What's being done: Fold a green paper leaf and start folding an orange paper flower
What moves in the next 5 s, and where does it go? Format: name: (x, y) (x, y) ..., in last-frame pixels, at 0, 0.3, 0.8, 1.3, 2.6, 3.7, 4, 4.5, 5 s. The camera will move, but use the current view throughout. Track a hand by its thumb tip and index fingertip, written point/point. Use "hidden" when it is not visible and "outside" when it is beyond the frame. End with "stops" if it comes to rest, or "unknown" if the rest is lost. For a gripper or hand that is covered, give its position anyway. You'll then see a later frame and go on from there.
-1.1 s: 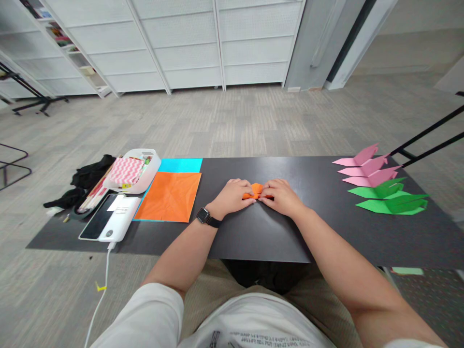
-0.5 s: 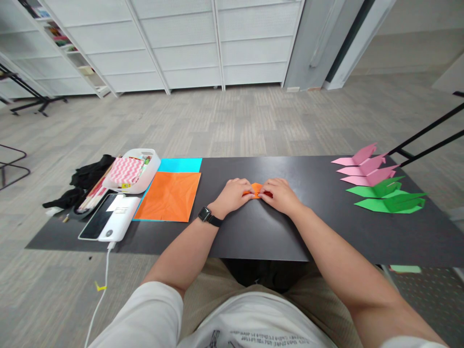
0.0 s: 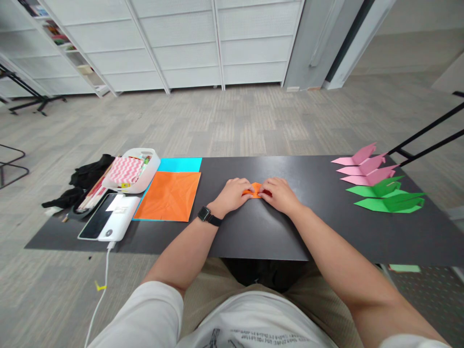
left hand: (251, 195)/(253, 194) (249, 194)/(256, 198) (249, 195)/(257, 200) (248, 195)/(257, 201) (251, 196)/(259, 193) (245, 190)/(257, 189) (246, 189)/(255, 190) (257, 203)/(259, 190) (254, 195)/(258, 190)
right hand: (260, 194)/(261, 194) (260, 194)/(260, 193) (265, 195)/(262, 186) (268, 187)/(265, 181) (262, 189)/(259, 188) (266, 194)/(257, 194) (263, 194)/(257, 194) (262, 193)/(262, 196) (261, 193)/(261, 196)

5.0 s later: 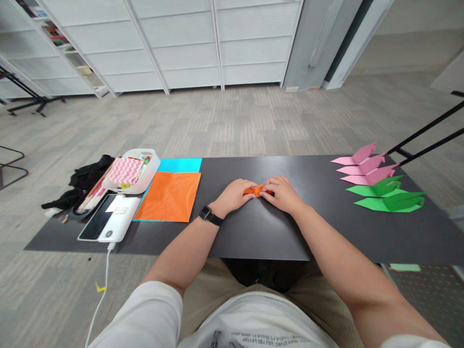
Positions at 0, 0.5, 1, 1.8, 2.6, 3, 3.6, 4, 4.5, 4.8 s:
left hand: (254, 195)/(258, 190) (249, 193)/(255, 194) (251, 195)/(260, 199) (251, 195)/(258, 199) (249, 203)/(252, 202) (241, 204)/(242, 203) (254, 198)/(255, 196) (252, 193)/(254, 196) stops
right hand: (261, 193)/(262, 196) (261, 192)/(263, 193) (260, 192)/(259, 188) (271, 186)/(268, 181) (261, 191)/(257, 188) stops

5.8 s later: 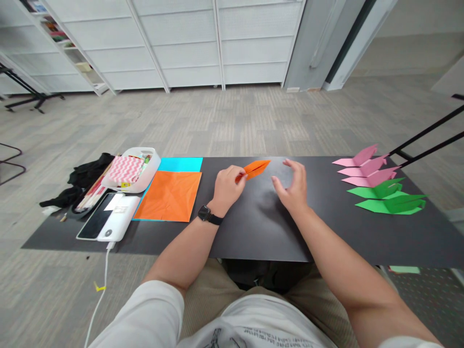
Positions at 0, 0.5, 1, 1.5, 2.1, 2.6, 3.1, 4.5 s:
folded orange origami paper: (252, 170) (255, 179) (257, 182) (260, 183) (261, 184) (263, 187) (259, 190) (258, 200)
left hand: (243, 176)/(245, 176) (254, 184)/(254, 184) (255, 185)/(255, 184) (259, 187)/(263, 182) (264, 187)/(260, 186) (267, 188)/(254, 194) (256, 190)/(253, 181) (255, 201)/(258, 189)
right hand: (274, 178)/(281, 159) (261, 188)/(262, 183) (263, 189)/(259, 183) (266, 187)/(261, 185) (267, 186)/(266, 189) (267, 185)/(268, 187) (264, 187)/(264, 171) (260, 192)/(254, 184)

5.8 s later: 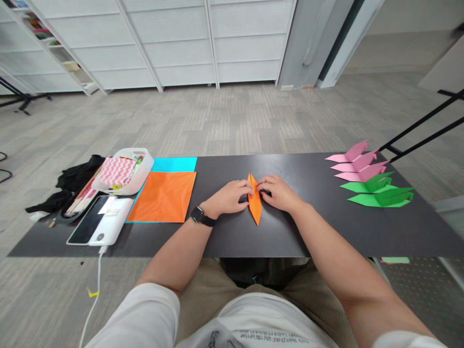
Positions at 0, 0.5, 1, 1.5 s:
left hand: (247, 202)/(255, 198) (248, 198)/(251, 199) (250, 197)/(250, 195) (250, 193)/(246, 194)

